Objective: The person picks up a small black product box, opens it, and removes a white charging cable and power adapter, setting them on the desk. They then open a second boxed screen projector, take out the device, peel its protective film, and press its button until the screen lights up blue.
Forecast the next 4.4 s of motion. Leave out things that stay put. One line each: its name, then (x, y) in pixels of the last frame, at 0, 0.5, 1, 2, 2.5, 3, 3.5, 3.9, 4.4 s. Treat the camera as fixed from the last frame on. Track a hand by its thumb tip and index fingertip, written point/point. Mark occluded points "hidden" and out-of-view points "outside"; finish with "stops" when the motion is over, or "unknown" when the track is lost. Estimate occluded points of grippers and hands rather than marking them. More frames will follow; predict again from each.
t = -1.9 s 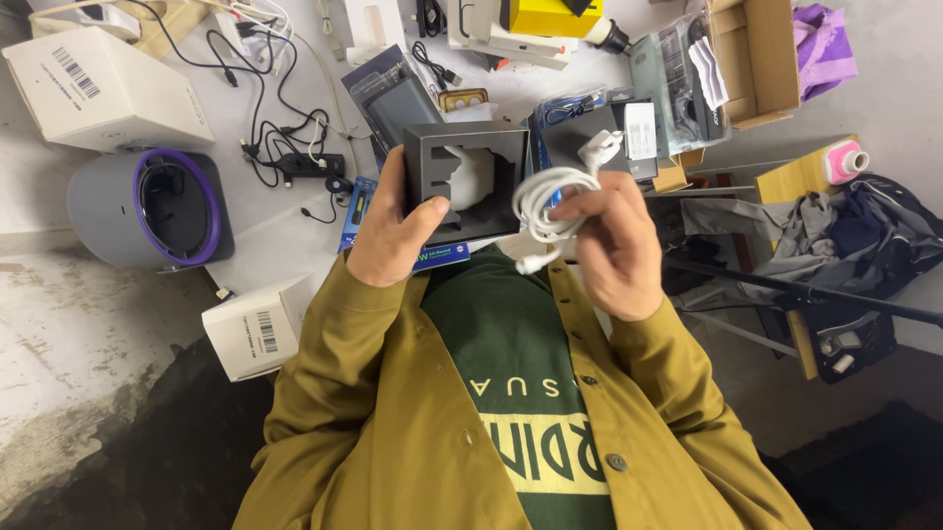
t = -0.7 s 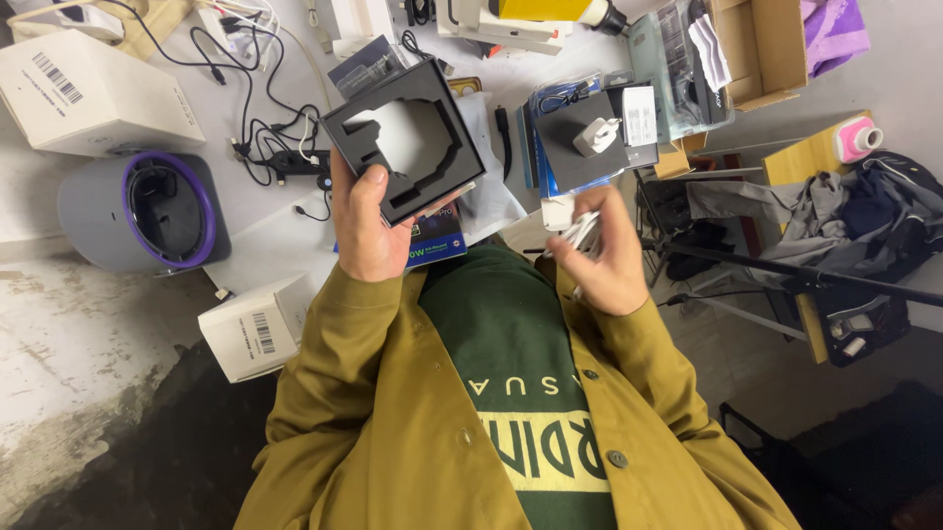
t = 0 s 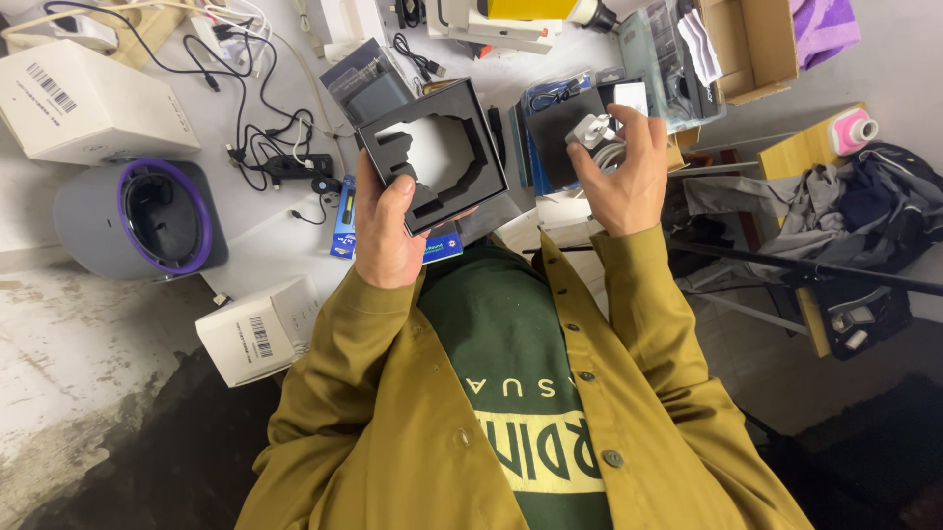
black box base with foam insert: (433, 156) (435, 156) (437, 121) (414, 128) (431, 135) (435, 137) (485, 177) (484, 210) (509, 218)
coiled white charging cable: (609, 156) (615, 154) (567, 226) (563, 208) (588, 187) (591, 186) (641, 235) (591, 254) (573, 256)
white power adapter: (589, 132) (599, 134) (541, 201) (459, 242) (456, 249) (451, 252) (441, 273) (438, 289) (440, 294)
dark gray foam sheet: (563, 138) (563, 138) (563, 138) (563, 138) (563, 138) (582, 134) (592, 178) (537, 216) (523, 222)
left hand: (405, 183)/(400, 135) (403, 182)/(405, 137) (403, 169)/(437, 125) (385, 167)/(395, 137) (408, 171)/(405, 139) (408, 169)/(407, 137) (452, 184)/(461, 151) (475, 217)/(482, 164) (487, 245)/(485, 178)
right hand: (576, 152)/(611, 110) (581, 144)/(613, 121) (534, 224)/(540, 186) (533, 211)/(567, 166) (550, 190)/(600, 146) (557, 189)/(603, 143) (596, 254)/(627, 166) (560, 278)/(556, 202) (538, 285)/(532, 205)

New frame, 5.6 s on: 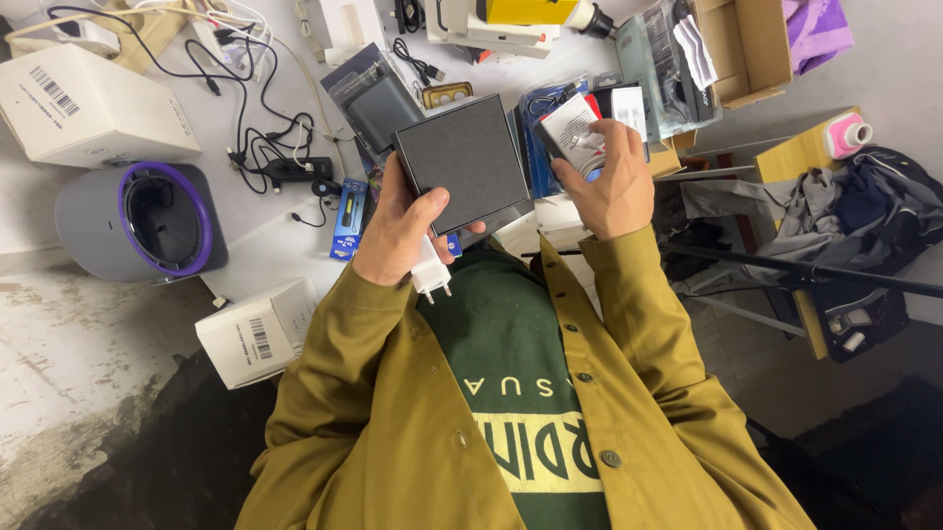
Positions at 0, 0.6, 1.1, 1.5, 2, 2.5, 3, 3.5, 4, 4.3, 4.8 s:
black box base with foam insert: (463, 165) (462, 164) (468, 170) (500, 209) (497, 204) (431, 158) (337, 131) (340, 144) (386, 149) (383, 142) (385, 136)
coiled white charging cable: (591, 153) (595, 150) (638, 158) (577, 217) (545, 229) (653, 183) (568, 207) (615, 60) (617, 14) outside (623, 5)
white power adapter: (429, 269) (429, 269) (430, 272) (436, 290) (442, 289) (411, 273) (355, 259) (360, 267) (386, 271) (387, 265) (390, 261)
dark gray foam sheet: (463, 162) (462, 161) (469, 169) (476, 189) (459, 191) (375, 156) (277, 135) (276, 148) (328, 150) stops
white warranty card with red leaflet: (572, 130) (578, 128) (593, 134) (521, 208) (502, 206) (436, 159) (341, 131) (340, 147) (388, 149) (385, 142) (387, 135)
left hand: (441, 191)/(433, 145) (440, 191)/(429, 144) (448, 196)/(444, 155) (479, 230)/(474, 170) (473, 230)/(467, 170) (411, 193)/(404, 141) (314, 169)/(324, 135) (270, 184)/(359, 150) (328, 181)/(349, 142) (329, 172)/(352, 140) (351, 181)/(358, 141)
right hand: (557, 167)/(596, 127) (567, 163)/(600, 121) (606, 158)/(620, 120) (546, 245)/(543, 189) (516, 246)/(509, 183) (633, 182)/(634, 158) (530, 209)/(550, 180) (563, 95)/(603, 28) outside outside outside

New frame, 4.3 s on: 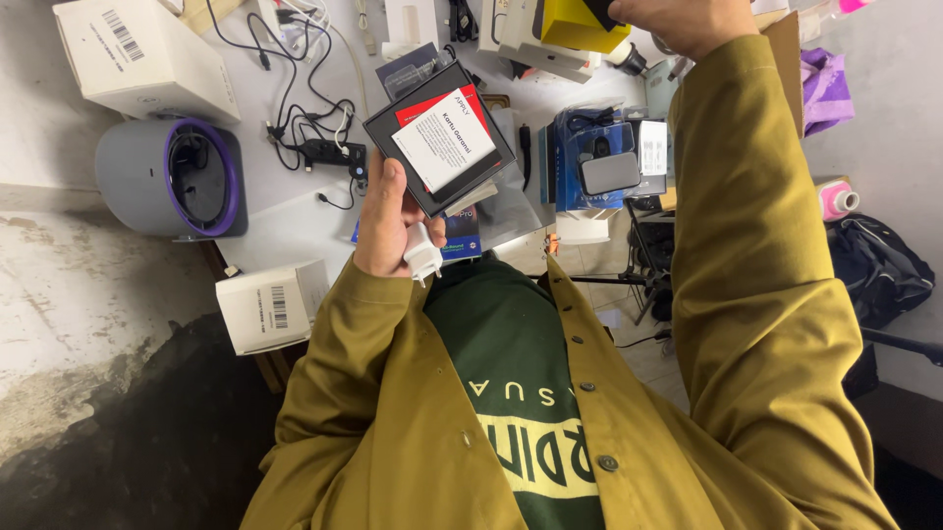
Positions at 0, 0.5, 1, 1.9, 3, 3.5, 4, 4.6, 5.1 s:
black box base with foam insert: (439, 138) (443, 133) (451, 143) (469, 171) hidden hidden hidden hidden hidden
coiled white charging cable: (663, 44) (675, 50) (603, 189) (582, 211) (527, 222) (532, 227) (633, 73) (662, 31) (668, 38)
white power adapter: (423, 255) (427, 252) (460, 253) (471, 258) (460, 258) (461, 258) (436, 238) (406, 198) (417, 193)
white warranty card with red leaflet: (443, 138) (448, 132) (461, 159) hidden hidden hidden hidden hidden hidden
black printed charger box lid: (604, 12) (620, 12) (532, 106) (514, 128) (481, 138) (476, 134) (576, 11) outside (620, 16)
left hand: (388, 158)/(408, 133) (408, 168)/(413, 135) (446, 173)/(415, 105) (441, 169)/(430, 113) (460, 182)/(437, 136) (448, 177)/(438, 146) (393, 155)/(432, 146) (369, 155)/(416, 157) (373, 155)/(422, 155)
right hand: (616, 6)/(631, 12) (637, 10)/outside (541, 199)/(582, 100) (526, 228)/(562, 133) (481, 233)/(517, 144) (514, 191)/(517, 159) (632, 18)/(621, 14) outside outside

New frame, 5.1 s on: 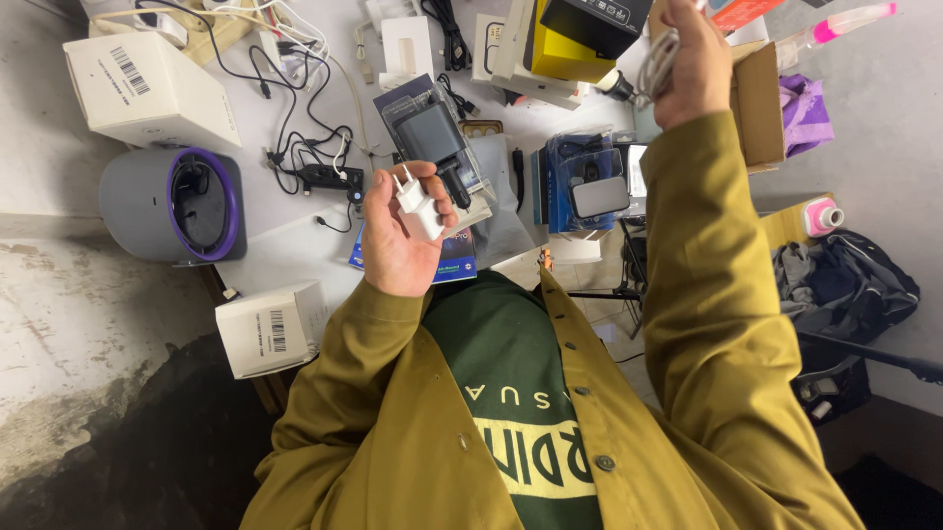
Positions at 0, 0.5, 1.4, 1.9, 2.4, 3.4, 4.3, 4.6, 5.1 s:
coiled white charging cable: (659, 62) (573, 217) (565, 238) (550, 276) (527, 288) (537, 282) (543, 252) (546, 209) (570, 202)
white power adapter: (418, 209) (485, 216) (503, 224) (503, 191) (510, 190) (530, 200) (493, 162) (456, 152) (458, 175)
left hand: (376, 172)/(423, 172) (523, 238)/(515, 197) (525, 218)/(528, 209) (477, 180)/(500, 151) (480, 182)/(507, 153) (525, 214)/(513, 159) (498, 189)/(471, 135) (468, 180)/(431, 127) (472, 201)/(436, 159)
right hand: outside/(673, 5) (622, 174)/(593, 163) (645, 214)/(644, 204) (577, 241)/(569, 234) (536, 252)/(530, 251) (547, 245)/(545, 249) (590, 213)/(553, 202) (595, 216)/(575, 197) (603, 211)/(594, 192)

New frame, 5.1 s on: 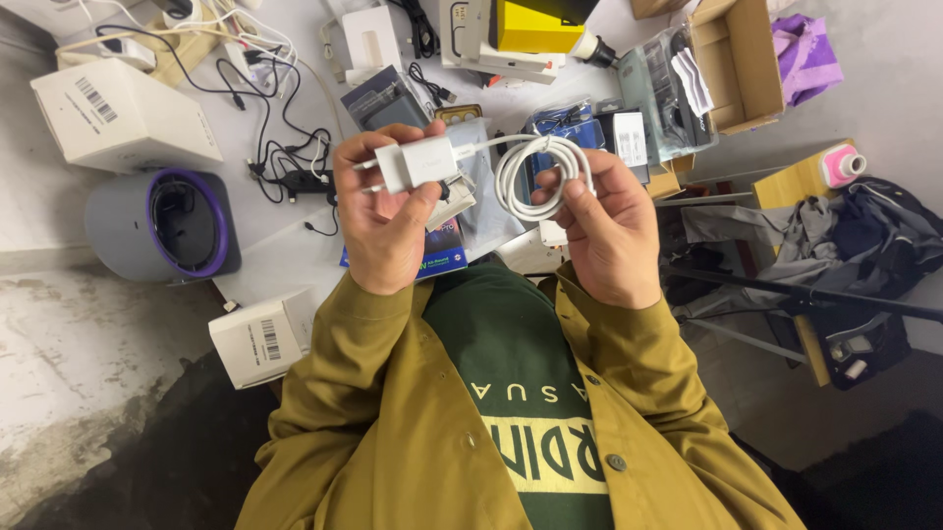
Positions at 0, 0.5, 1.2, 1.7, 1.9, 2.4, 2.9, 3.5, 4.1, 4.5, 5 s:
coiled white charging cable: (542, 178) (510, 193) (258, 187) (287, 102) (301, 77) (303, 88) stops
white power adapter: (417, 163) (420, 193) (226, 203) (276, 154) (271, 125) (265, 118) (270, 117) (269, 125) (267, 136) stops
clear plastic tray with small screen device: (570, 137) (570, 137) (570, 137) (570, 137) (570, 137) (570, 137) (570, 137) (570, 137) (570, 137) (570, 137) (573, 157)
left hand: (436, 188)/(392, 149) (437, 222)/(406, 165) (271, 208)/(218, 190) (299, 161)/(251, 141) (290, 142)/(253, 119) (263, 138)/(252, 118) (273, 135)/(256, 121) (266, 113)/(244, 90) (508, 384)/(548, 368) outside (501, 273)/(525, 248)
right hand: (575, 184)/(564, 164) (535, 207)/(531, 175) (505, 235)/(494, 212) (480, 261)/(468, 244) (486, 265)/(476, 250) (520, 258)/(511, 246) (524, 256)/(514, 242) (561, 237)/(553, 226) (580, 195)/(631, 155) (540, 214)/(604, 153) (559, 198)/(614, 150)

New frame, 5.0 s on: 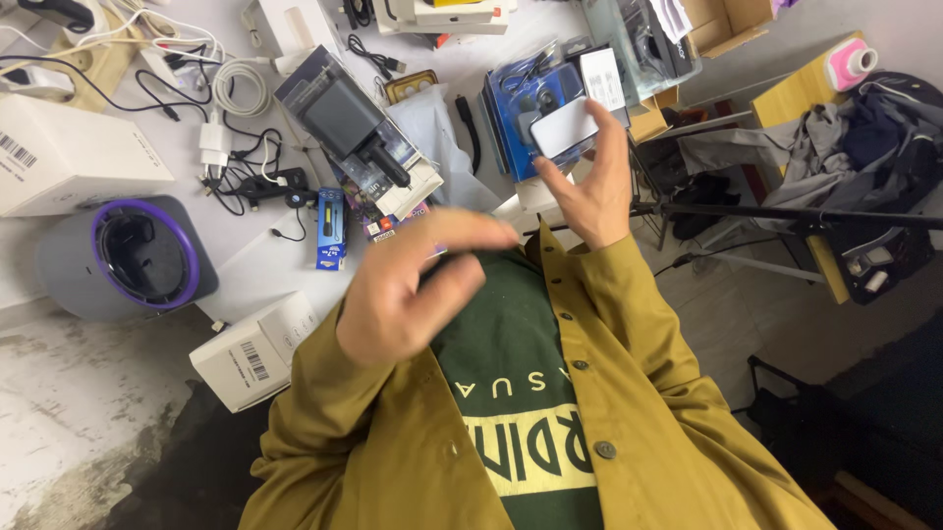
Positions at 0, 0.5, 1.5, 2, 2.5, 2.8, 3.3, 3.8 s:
clear plastic tray with small screen device: (550, 112) (643, 100) (558, 133) (530, 144) (536, 143) (529, 140) (520, 144) (500, 146)
short bundled black USB cable: (530, 74) (627, 43) (617, 52) stops
blue product box: (530, 124) (530, 124) (529, 105) stops
left hand: (471, 270)/(493, 239) (520, 197)/(505, 157) (527, 181)/(512, 115) (522, 185)/(498, 121) (512, 189)/(492, 126) (527, 192)/(496, 125) (474, 170)/(471, 133) (488, 170)/(482, 140)
right hand: (540, 161)/(591, 98) (612, 160)/(691, 107) (558, 205)/(604, 142) (525, 213)/(581, 146) (527, 200)/(584, 145) (519, 207)/(571, 148) (509, 210)/(565, 151) (565, 159)/(585, 127)

